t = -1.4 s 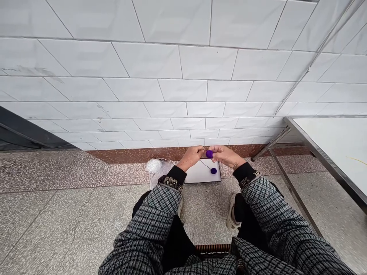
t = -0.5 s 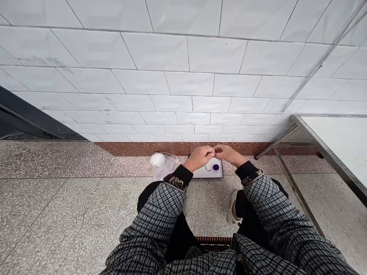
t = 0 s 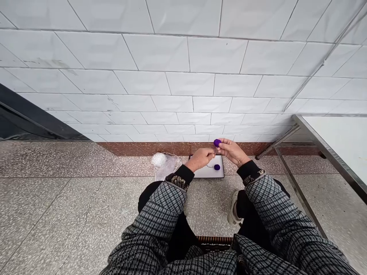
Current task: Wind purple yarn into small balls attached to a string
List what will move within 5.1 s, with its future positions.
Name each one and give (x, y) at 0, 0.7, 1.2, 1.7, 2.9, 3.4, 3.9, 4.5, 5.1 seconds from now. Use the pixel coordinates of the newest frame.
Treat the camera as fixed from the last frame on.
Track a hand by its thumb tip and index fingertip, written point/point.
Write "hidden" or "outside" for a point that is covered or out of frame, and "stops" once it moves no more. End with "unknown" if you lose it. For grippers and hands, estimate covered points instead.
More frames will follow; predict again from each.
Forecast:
small purple yarn ball: (217, 143) (217, 150) (217, 146) (213, 158) (219, 143) (217, 145) (217, 146) (215, 152) (216, 155)
small purple yarn ball: (217, 167) (217, 167) (217, 167) (217, 167) (217, 167) (217, 167) (216, 173) (212, 174) (208, 174)
left hand: (214, 155)/(213, 159) (214, 154)/(214, 159) (216, 157)/(215, 161) (211, 151)/(211, 154) (215, 153)/(214, 159) (215, 156)/(215, 161) (210, 147)/(213, 150) (209, 149)/(211, 153) (214, 154)/(214, 158)
right hand: (216, 146)/(217, 143) (215, 154)/(216, 150) (215, 148)/(219, 145) (215, 161)/(213, 156) (217, 144)/(218, 142) (215, 148)/(217, 145) (217, 147)/(217, 144) (215, 155)/(214, 151) (214, 157)/(216, 153)

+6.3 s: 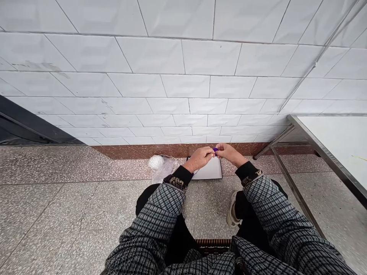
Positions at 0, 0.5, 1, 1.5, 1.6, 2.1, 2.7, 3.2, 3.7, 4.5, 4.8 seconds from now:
small purple yarn ball: (216, 150) (217, 143) (217, 142) (215, 147) (216, 144) (212, 160) (216, 149) (217, 146) (214, 146) stops
right hand: (212, 154)/(215, 151) (215, 146)/(219, 143) (216, 144)/(220, 142) (215, 148)/(216, 145) (216, 146)/(218, 142) (213, 163)/(212, 161) (214, 152)/(216, 149) (215, 149)/(218, 146) (214, 148)/(214, 145) (211, 153)/(210, 148) (211, 153)/(214, 148)

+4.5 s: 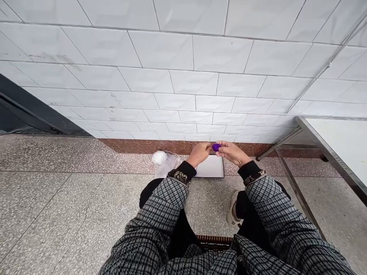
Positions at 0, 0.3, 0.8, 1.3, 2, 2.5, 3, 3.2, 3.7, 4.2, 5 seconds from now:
small purple yarn ball: (216, 147) (218, 147) (218, 146) (219, 143) (219, 150) (222, 140) (220, 143) (221, 140) (216, 156) (216, 157) (220, 150)
left hand: (211, 148)/(213, 152) (215, 153)/(216, 157) (216, 153)/(216, 157) (217, 154)/(217, 159) (215, 152)/(215, 156) (218, 153)/(218, 158) (215, 150)/(216, 154) (216, 150)/(214, 155) (213, 149)/(215, 152) (214, 149)/(214, 153) (216, 146)/(214, 151)
right hand: (216, 151)/(215, 146) (216, 151)/(218, 147) (216, 150)/(219, 146) (218, 147)/(220, 142) (216, 154)/(218, 150) (220, 144)/(222, 141) (220, 145)/(220, 143) (220, 142)/(222, 141) (217, 158)/(217, 153) (217, 158)/(218, 153) (220, 153)/(220, 148)

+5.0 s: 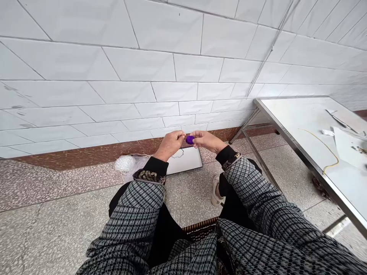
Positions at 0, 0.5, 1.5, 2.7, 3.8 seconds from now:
left hand: (185, 137)/(184, 142) (195, 146)/(193, 151) (186, 138)/(185, 143) (188, 139)/(190, 143) (188, 138)/(188, 143)
right hand: (190, 143)/(190, 138) (191, 135)/(194, 132) (189, 147)/(188, 142) (191, 136)/(191, 133) (192, 143)/(190, 138)

